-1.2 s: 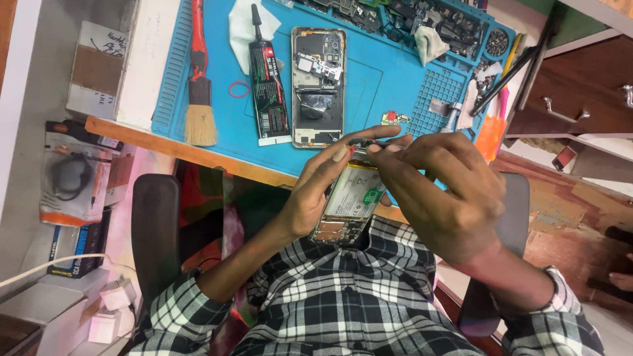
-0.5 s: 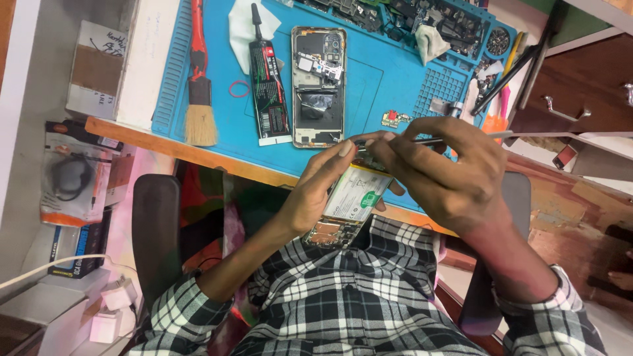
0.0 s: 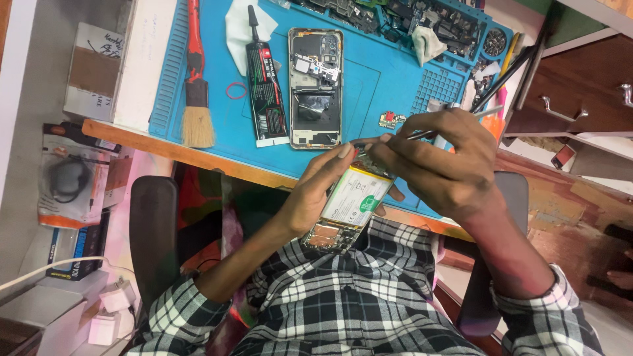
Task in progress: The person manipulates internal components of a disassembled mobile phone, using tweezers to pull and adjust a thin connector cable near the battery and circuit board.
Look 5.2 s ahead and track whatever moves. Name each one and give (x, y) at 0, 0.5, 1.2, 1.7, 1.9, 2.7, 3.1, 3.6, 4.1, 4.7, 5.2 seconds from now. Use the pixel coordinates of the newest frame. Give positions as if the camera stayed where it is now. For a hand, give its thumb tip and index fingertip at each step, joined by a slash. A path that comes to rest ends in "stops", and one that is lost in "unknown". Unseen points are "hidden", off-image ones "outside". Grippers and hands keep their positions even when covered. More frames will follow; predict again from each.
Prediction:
metal tweezers: (423, 135) (421, 134) (392, 174) stops
left hand: (346, 147)/(388, 140) (338, 145)/(385, 137) (331, 144)/(383, 129) (332, 147)/(382, 135) (339, 153)/(386, 133) (340, 148)/(384, 134) (340, 144)/(384, 133) (338, 142)/(385, 134) (338, 143)/(383, 134) (332, 139)/(380, 133) (337, 144)/(380, 135)
right hand: (372, 154)/(377, 151) (380, 162)/(374, 148) (368, 174)/(364, 152) (370, 177)/(367, 158) (373, 176)/(374, 159) (375, 174)/(375, 156) (374, 172)/(372, 153) (375, 173)/(374, 154) (374, 173)/(372, 152) (372, 173)/(370, 153) (369, 171)/(366, 156)

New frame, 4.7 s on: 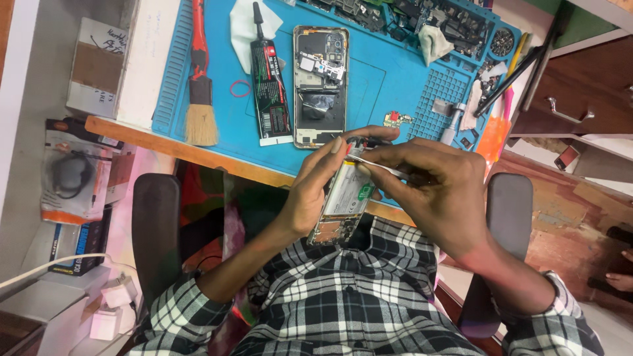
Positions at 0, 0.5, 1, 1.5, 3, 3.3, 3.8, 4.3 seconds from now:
metal tweezers: (394, 172) (395, 172) (390, 172) (388, 170) (384, 174) (383, 175) (378, 175) (379, 169)
right hand: (376, 172)/(374, 152) (373, 171)/(370, 155) (370, 169)/(370, 161) (366, 167)/(367, 158) (362, 170)/(364, 160) (363, 174)/(367, 167) (359, 169)/(362, 153) (360, 166)/(362, 149)

